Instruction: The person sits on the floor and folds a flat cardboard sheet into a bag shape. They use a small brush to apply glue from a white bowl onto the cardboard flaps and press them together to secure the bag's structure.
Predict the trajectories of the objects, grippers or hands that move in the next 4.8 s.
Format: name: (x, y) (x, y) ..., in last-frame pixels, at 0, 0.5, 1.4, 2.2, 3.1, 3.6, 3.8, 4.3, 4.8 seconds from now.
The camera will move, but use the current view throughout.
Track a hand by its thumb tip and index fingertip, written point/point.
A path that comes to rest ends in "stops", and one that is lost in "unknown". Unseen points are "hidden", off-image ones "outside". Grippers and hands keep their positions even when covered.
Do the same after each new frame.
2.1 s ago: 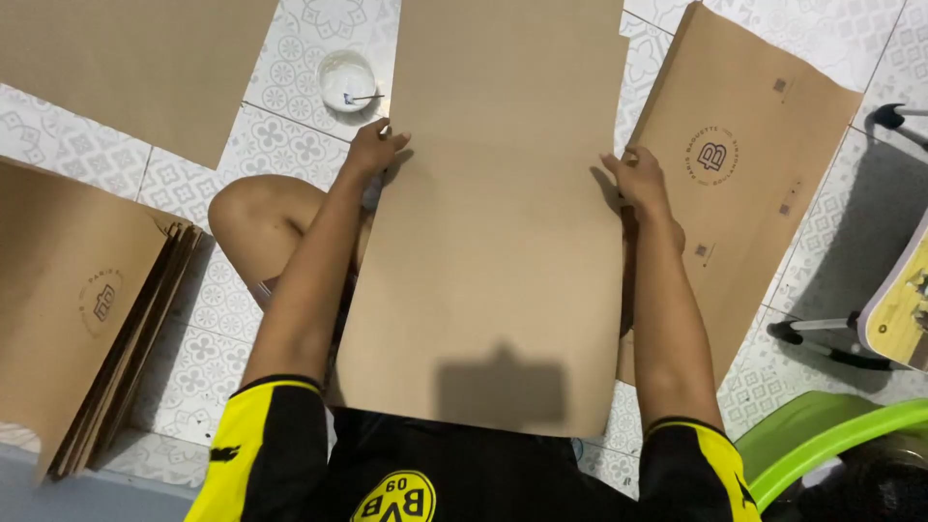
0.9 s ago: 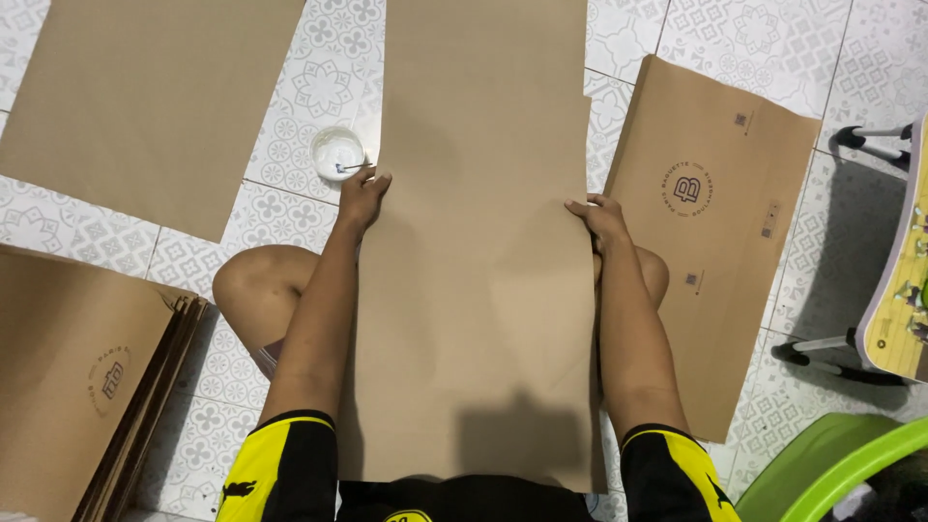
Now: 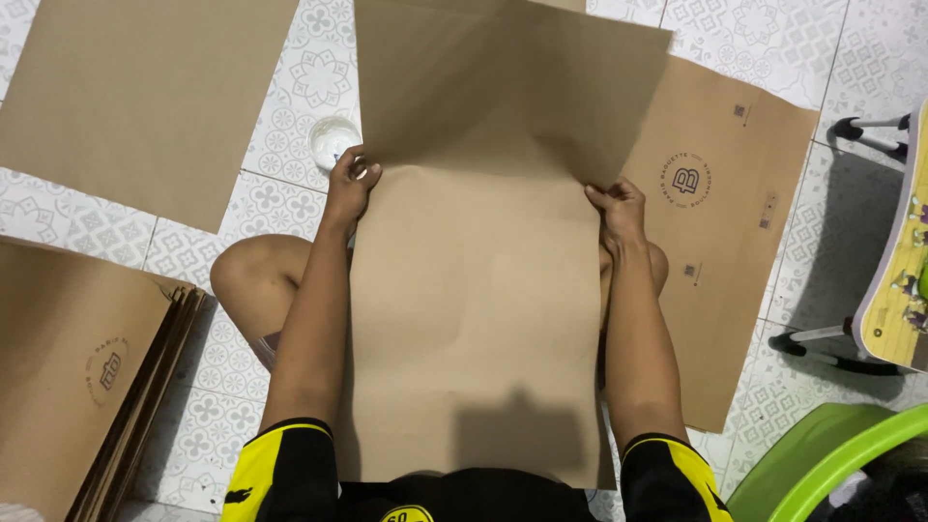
brown cardboard sheet with logo: (486, 225) (471, 281) (471, 283) (442, 336) (457, 347) (419, 297) (414, 269) (448, 268) (468, 263)
left hand: (380, 168)/(376, 146) (354, 161)/(373, 159) (378, 167)/(362, 122) (257, 229)/(250, 229) (278, 282)/(267, 272) (289, 222)/(262, 208) (289, 206)/(236, 159) (449, 188)/(445, 177) (485, 180)/(478, 170)
right hand: (584, 188)/(597, 179) (600, 213)/(592, 203) (529, 216)/(518, 186) (682, 292)/(698, 265) (682, 308)/(692, 298) (497, 274)/(492, 193) (498, 241)/(497, 186) (540, 226)/(549, 193) (599, 198)/(625, 167)

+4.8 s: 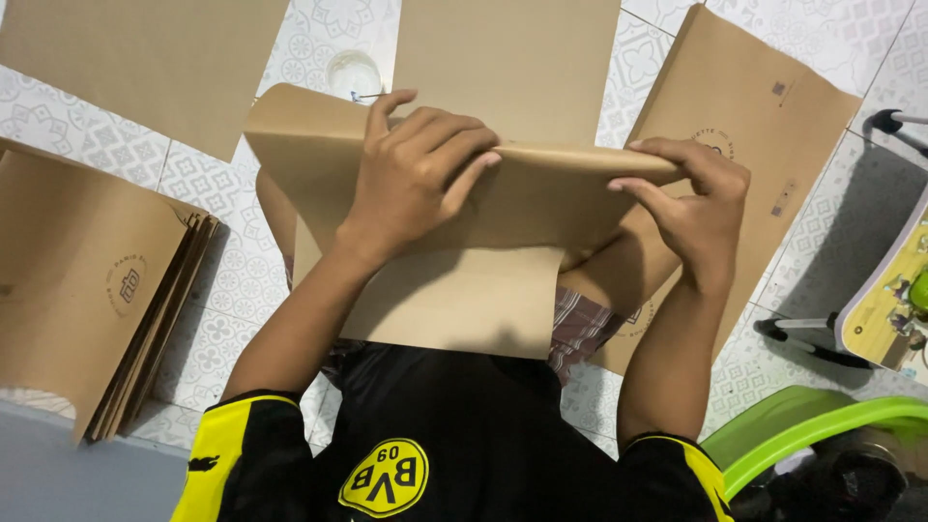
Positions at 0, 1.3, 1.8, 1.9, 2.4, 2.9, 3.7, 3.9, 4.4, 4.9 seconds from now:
brown cardboard sheet with logo: (471, 229) (426, 208) (429, 205) (430, 206) (413, 209) (428, 240) (415, 222) (410, 221) stops
left hand: (497, 152)/(491, 141) (582, 189)/(580, 176) (607, 195)/(606, 185) (613, 197)/(613, 190) (596, 198)/(603, 172) (437, 161)/(430, 145) (333, 136)/(299, 115) (308, 121)/(308, 119) (297, 108)/(308, 112) (312, 122)/(297, 128)
right hand: (606, 179)/(636, 151) (594, 191)/(621, 181) (600, 186)/(635, 170) (595, 190)/(629, 174) (590, 189)/(610, 180) (525, 210)/(536, 172) (442, 145)/(443, 134) (415, 151)/(415, 118) (377, 126)/(378, 124) (314, 140)/(310, 121)

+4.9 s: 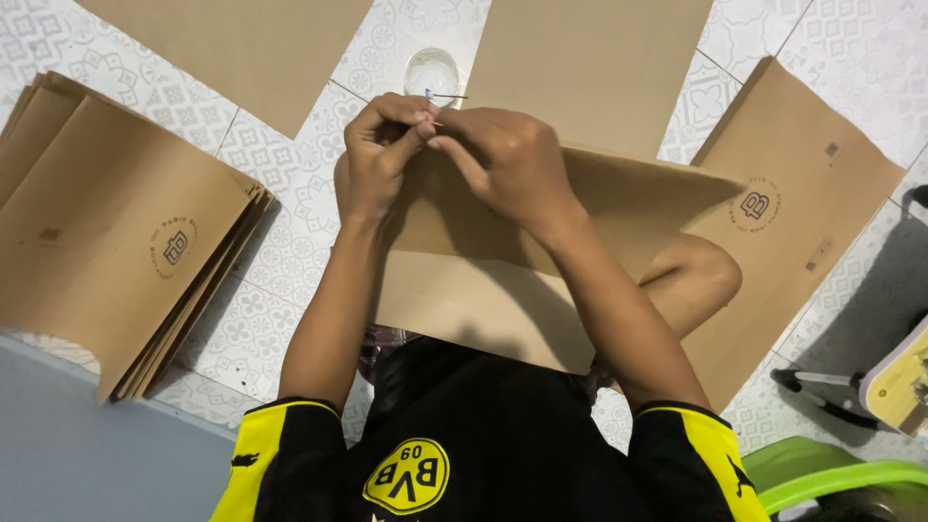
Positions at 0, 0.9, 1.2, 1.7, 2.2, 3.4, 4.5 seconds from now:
brown cardboard sheet with logo: (508, 239) (535, 217) (526, 214) (537, 213) (536, 213) (584, 191) (556, 210)
left hand: (433, 123)/(416, 127) (400, 77)/(382, 78) (425, 77)/(411, 56) (727, 222)/(718, 217) (739, 247)/(753, 225) (433, 24)/(422, 34) (455, 250)/(469, 248)
right hand: (436, 141)/(437, 123) (723, 176)/(733, 183) (710, 202)/(771, 198) (688, 222)/(765, 217) (698, 228)/(762, 222) (888, 143)/(862, 145) (606, 339)/(618, 306)

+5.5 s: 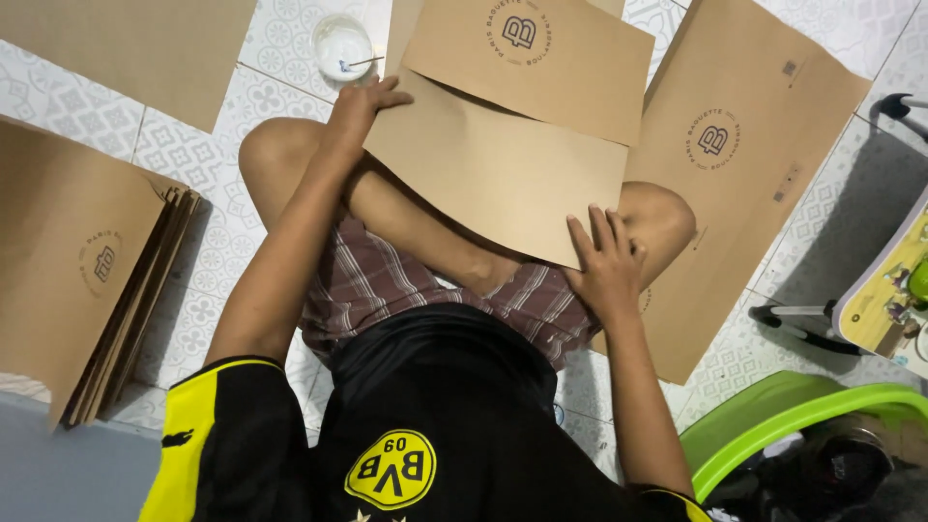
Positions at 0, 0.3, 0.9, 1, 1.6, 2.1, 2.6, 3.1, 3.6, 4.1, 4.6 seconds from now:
brown cardboard sheet with logo: (510, 116) (513, 109) (511, 87) (505, 88) (495, 81) (516, 80) (527, 91) (499, 95) (503, 97) (515, 96) (513, 96)
left hand: (384, 105)/(415, 101) (387, 116)/(414, 106) (391, 84)/(383, 48) (394, 86)/(386, 48) (385, 99)/(394, 67) (376, 85)/(380, 53) (384, 95)/(390, 68) (399, 104)/(394, 98) (393, 99)/(393, 102) (462, 122)/(453, 122) (502, 129)/(493, 129)
right hand: (562, 264)/(574, 219) (643, 245)/(616, 210) (555, 139)/(602, 80) (484, 167)/(515, 82) (514, 105)/(539, 44) (647, 104)/(651, 102) (447, 143)/(477, 53) (443, 123)/(426, 95) (488, 145)/(478, 94) (521, 150)/(506, 106) (533, 149)/(529, 119)

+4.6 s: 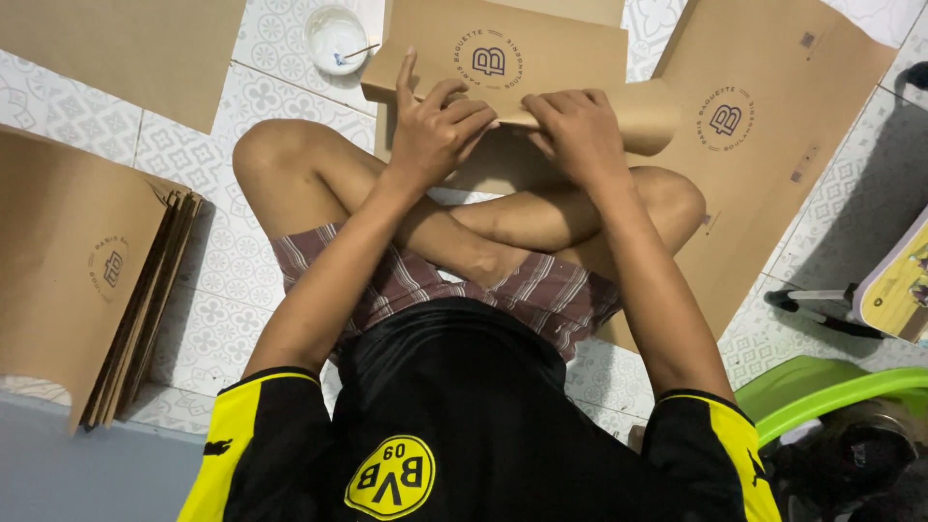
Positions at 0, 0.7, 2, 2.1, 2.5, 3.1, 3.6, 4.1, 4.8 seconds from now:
brown cardboard sheet with logo: (510, 81) (514, 79) (522, 74) (522, 74) (517, 71) (517, 74) (516, 76) (512, 77) (525, 69)
left hand: (500, 117)/(490, 117) (529, 117)/(531, 118) (568, 116)/(572, 119) (573, 118)/(569, 117) (581, 123)/(574, 124) (602, 136)/(598, 133) (624, 141)/(612, 138) (642, 148)/(645, 138) (405, 105)/(412, 108)
right hand: (533, 136)/(529, 105) (560, 144)/(565, 110) (586, 140)/(613, 110) (588, 132)/(605, 118) (613, 141)/(633, 119) (611, 142)/(628, 132) (611, 148)/(632, 135) (638, 159)/(627, 145) (661, 135)/(656, 126)

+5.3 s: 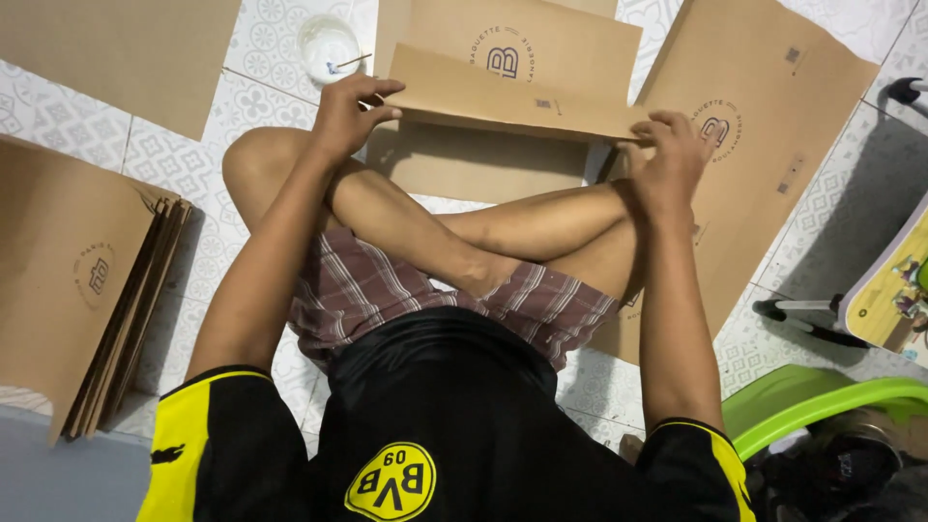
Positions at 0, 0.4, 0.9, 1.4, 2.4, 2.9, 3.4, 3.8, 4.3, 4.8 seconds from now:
brown cardboard sheet with logo: (515, 75) (498, 81) (503, 75) (497, 79) (504, 19) (499, 28) (492, 25) (489, 19) stops
white glue bowl: (329, 51) (329, 51) (329, 51) (329, 51) (329, 51) (329, 51) (329, 51) (332, 47) (337, 46) (357, 26)
small glue brush: (349, 61) (349, 61) (349, 61) (349, 61) (349, 61) (349, 61) (349, 61) (350, 58) (355, 58) (348, 34)
left hand: (401, 113)/(401, 83) (395, 108)/(395, 91) (382, 92)/(402, 104) (397, 118)/(403, 123) (393, 62)/(404, 69) (429, 136)/(429, 98) (406, 98)/(406, 93) (313, 61)/(309, 70) (337, 80)/(315, 70) (336, 57)/(319, 43)
right hand: (623, 142)/(634, 134) (480, 132)/(479, 120) (516, 129)/(491, 126) (436, 114)/(429, 127) (642, 122)/(630, 113) (526, 139)/(539, 100) (508, 88)/(507, 86) (369, 49)/(379, 55) (361, 65)/(363, 34) (370, 36)/(377, 36)

